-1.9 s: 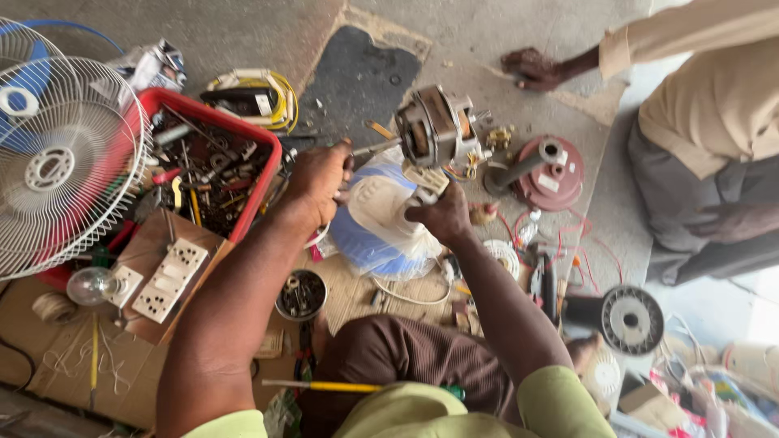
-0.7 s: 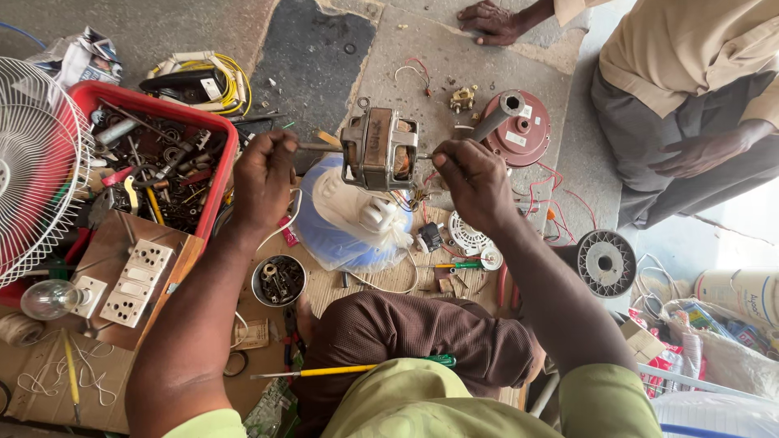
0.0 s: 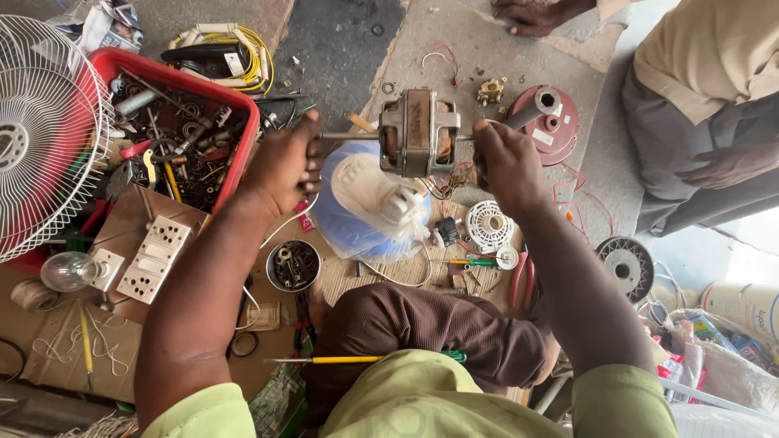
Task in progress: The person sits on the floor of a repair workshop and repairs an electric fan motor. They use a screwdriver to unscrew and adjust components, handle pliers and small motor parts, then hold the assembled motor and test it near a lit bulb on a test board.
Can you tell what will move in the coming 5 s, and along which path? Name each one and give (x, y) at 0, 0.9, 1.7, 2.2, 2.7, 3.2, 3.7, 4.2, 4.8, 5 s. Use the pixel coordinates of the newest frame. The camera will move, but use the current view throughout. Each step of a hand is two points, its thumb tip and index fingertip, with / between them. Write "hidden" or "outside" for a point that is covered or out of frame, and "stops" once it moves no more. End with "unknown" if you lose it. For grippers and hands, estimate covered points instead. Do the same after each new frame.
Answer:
metal fan motor with shaft: (416, 133) (431, 144) (437, 142) (434, 156) (426, 166) (424, 155) (420, 143) (413, 147) (414, 129) (406, 124)
red-handled pliers: (523, 280) (523, 280) (523, 280) (523, 280) (523, 280) (542, 256) (516, 204) (483, 195) (534, 207) (481, 231)
left hand: (316, 112)/(319, 148) (449, 119)/(444, 108) (446, 117)/(443, 106) (441, 118)/(436, 120) (436, 124)/(420, 138) (433, 117)/(440, 109) (430, 90)/(420, 111) (418, 100)/(422, 99) (411, 77)/(404, 73) (401, 69)/(386, 58)
right hand: (482, 124)/(478, 151) (457, 171)/(451, 196) (460, 168)/(452, 192) (450, 180)/(450, 184) (515, 249)/(530, 253) (517, 263)/(516, 268) (439, 247)/(489, 199) (424, 238)/(434, 204) (447, 242)/(476, 220) (429, 285)/(452, 259)

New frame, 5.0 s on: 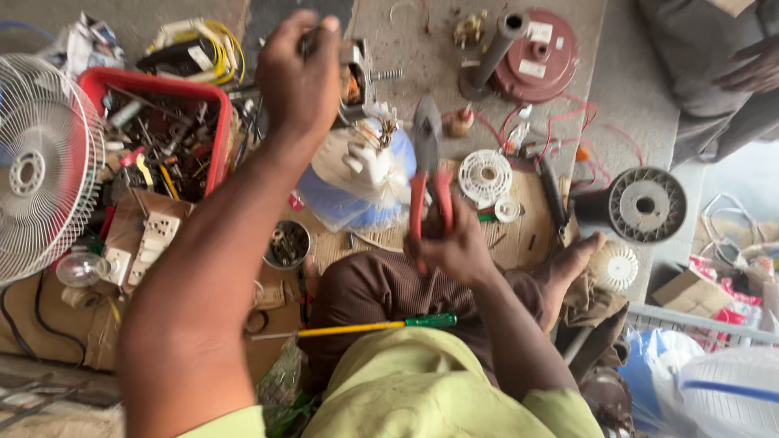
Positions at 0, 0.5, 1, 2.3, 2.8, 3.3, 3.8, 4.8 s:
red-handled pliers: (428, 176) (394, 293) (394, 292) (433, 313) (429, 307) stops
left hand: (325, 20)/(312, 12) (268, 118)/(261, 110) (237, 96)/(257, 142) (262, 97)/(267, 104) (252, 85)/(262, 97) (267, 93)/(277, 101) (251, 83)/(271, 109) (261, 150)/(232, 109)
right hand: (413, 246)/(433, 216) (412, 334)/(417, 303) (413, 335)/(423, 308) (456, 343)/(443, 314) (435, 48)/(432, 74) (419, 65)/(424, 85) (425, 64)/(418, 66) (425, 88)/(421, 46)

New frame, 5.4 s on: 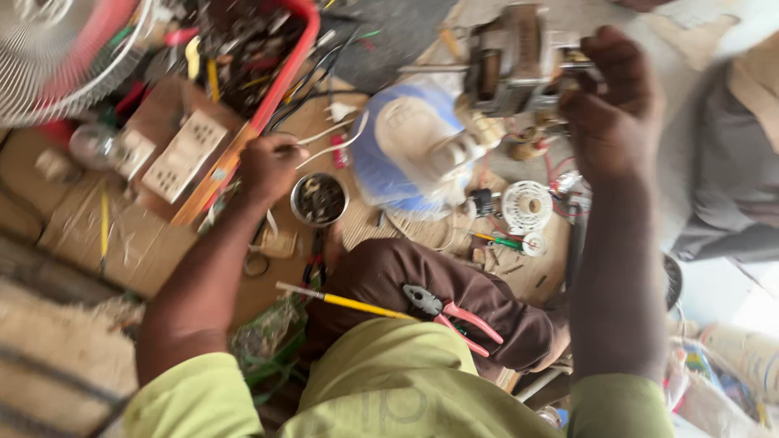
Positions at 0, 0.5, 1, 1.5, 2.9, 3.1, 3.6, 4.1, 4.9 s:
white power cord with plug: (304, 158) (265, 162) (310, 193) (247, 220) (232, 208) stops
left hand: (315, 137)/(309, 126) (343, 163)/(345, 158) (311, 159)/(320, 159) (259, 213)/(249, 188) (179, 113)/(184, 109) (183, 113)/(187, 108) (194, 124)/(197, 118) (210, 124)/(198, 112) (217, 131)/(194, 116)
right hand: (565, 92)/(596, 27) (413, 179)/(403, 184) (303, 273)/(299, 264) (447, 247)/(442, 230) (484, 246)/(478, 226) (483, 246)/(477, 227) (481, 245)/(478, 226) (481, 247)/(476, 229) (572, 286)/(582, 297)

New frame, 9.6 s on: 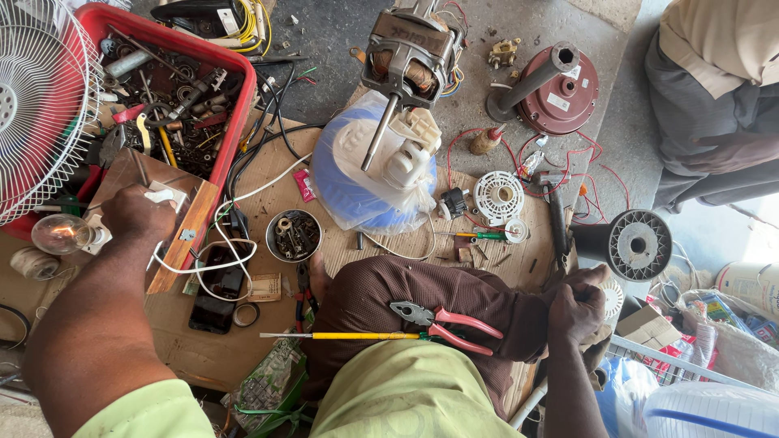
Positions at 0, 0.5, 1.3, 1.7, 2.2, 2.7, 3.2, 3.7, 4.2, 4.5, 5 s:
right hand: (569, 267)/(580, 274) (569, 269)/(581, 274) (543, 238)/(536, 240) (412, 164)/(371, 178) (406, 158)/(386, 170) (404, 154)/(393, 166) (418, 154)/(391, 165) (423, 158)/(398, 170) (426, 159)/(402, 172) stops

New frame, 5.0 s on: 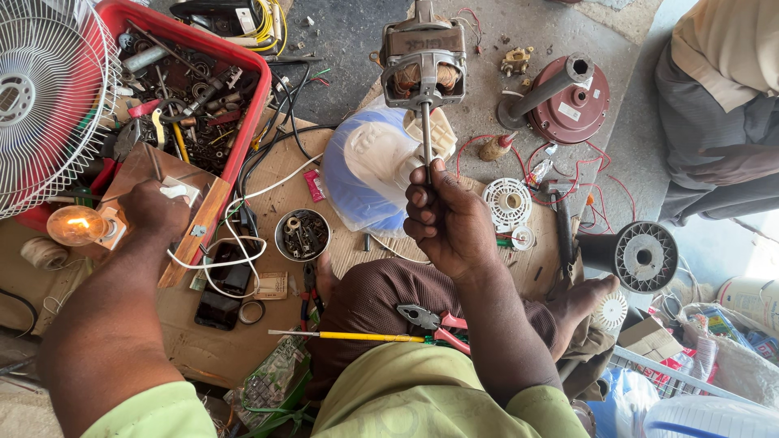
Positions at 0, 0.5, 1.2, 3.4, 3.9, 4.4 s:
metal fan motor with shaft: (424, 64) (423, 70) (412, 64) hidden (415, 150) (427, 135)
white power cord with plug: (224, 259) (225, 259) (247, 220) stops
left hand: (190, 195)/(165, 174) (192, 191)/(171, 176) (257, 126)/(231, 95) unknown
right hand: (442, 165)/(420, 179) (442, 163)/(424, 178) (416, 157)/(422, 174) (455, 217)/(473, 219) (448, 187)/(471, 216) (442, 212)/(462, 217)

